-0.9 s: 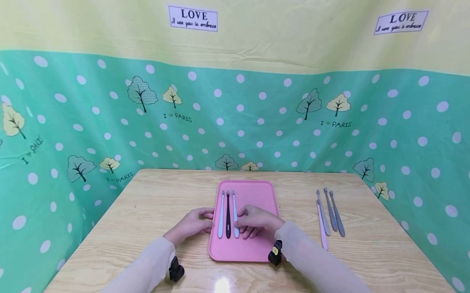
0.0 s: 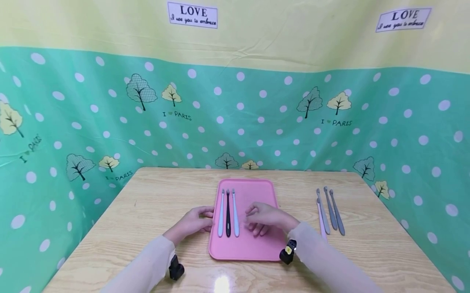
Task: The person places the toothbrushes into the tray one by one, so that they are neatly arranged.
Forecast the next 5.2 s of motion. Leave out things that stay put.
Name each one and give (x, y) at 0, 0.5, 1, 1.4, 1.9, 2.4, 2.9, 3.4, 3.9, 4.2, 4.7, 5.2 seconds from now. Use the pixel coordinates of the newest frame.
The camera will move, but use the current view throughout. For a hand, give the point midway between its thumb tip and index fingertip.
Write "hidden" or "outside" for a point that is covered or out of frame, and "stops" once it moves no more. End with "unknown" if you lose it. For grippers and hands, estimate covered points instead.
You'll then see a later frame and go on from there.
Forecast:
pale pink toothbrush: (322, 225) (322, 225) (322, 225) (322, 225) (322, 225) (319, 223) (317, 223) (317, 223) (317, 224) (315, 223) (313, 223) (307, 218)
right hand: (242, 219) (254, 218) (272, 219) (288, 221) (309, 227) (320, 232) (322, 234) (320, 234) (319, 234) (319, 235) (317, 235) (309, 229)

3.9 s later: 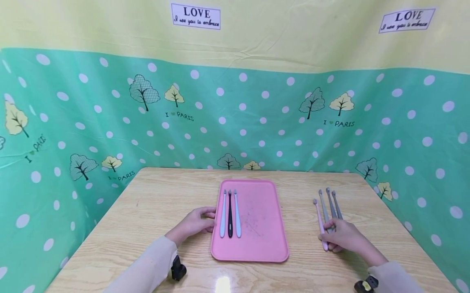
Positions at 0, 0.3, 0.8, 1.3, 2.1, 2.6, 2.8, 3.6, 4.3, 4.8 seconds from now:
pale pink toothbrush: (321, 225) (319, 225) (318, 224) (311, 219) (289, 212) (273, 211) (267, 210) (250, 212) (245, 213) (245, 213)
right hand: (322, 236) (321, 237) (319, 236) (311, 230) (288, 223) (273, 221) (266, 221) (249, 224) (243, 226) (242, 226)

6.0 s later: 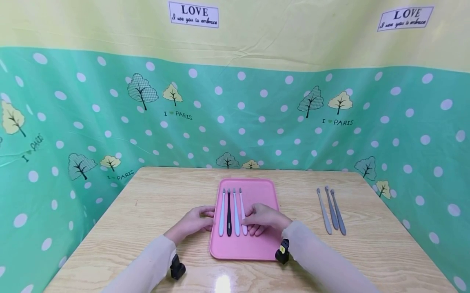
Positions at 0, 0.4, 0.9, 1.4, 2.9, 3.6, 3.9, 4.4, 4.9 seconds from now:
right hand: (241, 222) (241, 222) (243, 221) (250, 220) (304, 216) (324, 217) (327, 219) stops

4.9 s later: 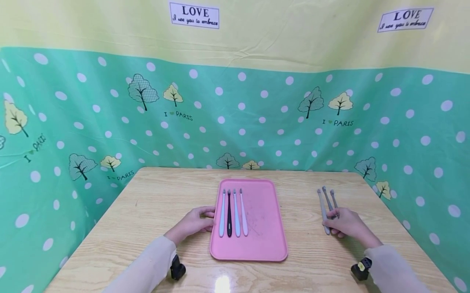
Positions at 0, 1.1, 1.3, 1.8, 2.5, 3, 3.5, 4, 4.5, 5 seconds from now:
light gray toothbrush: (323, 212) (319, 212) (317, 211) (310, 209) (294, 207) (279, 207) (267, 208) (258, 210) (251, 212) (251, 212)
right hand: (326, 222) (321, 224) (319, 223) (311, 221) (294, 218) (279, 218) (266, 220) (257, 223) (250, 226) (249, 227)

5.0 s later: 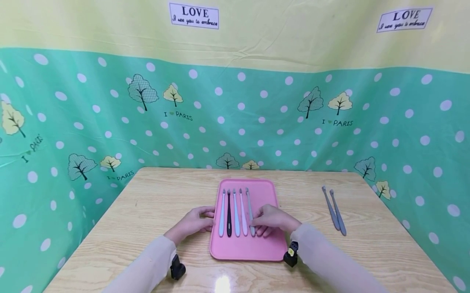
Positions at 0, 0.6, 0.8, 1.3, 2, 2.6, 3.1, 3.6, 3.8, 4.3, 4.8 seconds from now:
right hand: (249, 227) (248, 226) (247, 226) (248, 225) (248, 221) (248, 221) (249, 220) (256, 217) (262, 216) (281, 215) (306, 214)

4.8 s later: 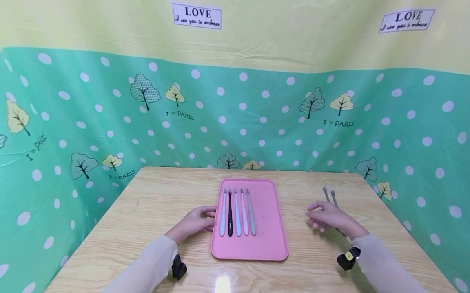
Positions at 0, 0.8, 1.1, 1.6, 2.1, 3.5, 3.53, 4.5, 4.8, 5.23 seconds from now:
dark gray toothbrush: (328, 199) (332, 208) (331, 208) (330, 208) (326, 208) (305, 204) (305, 203) (279, 206) (272, 208) (265, 209)
right hand: (307, 215) (332, 213) (333, 214) (333, 216) (330, 219) (306, 215) (304, 215) (277, 219) (270, 222) (262, 221)

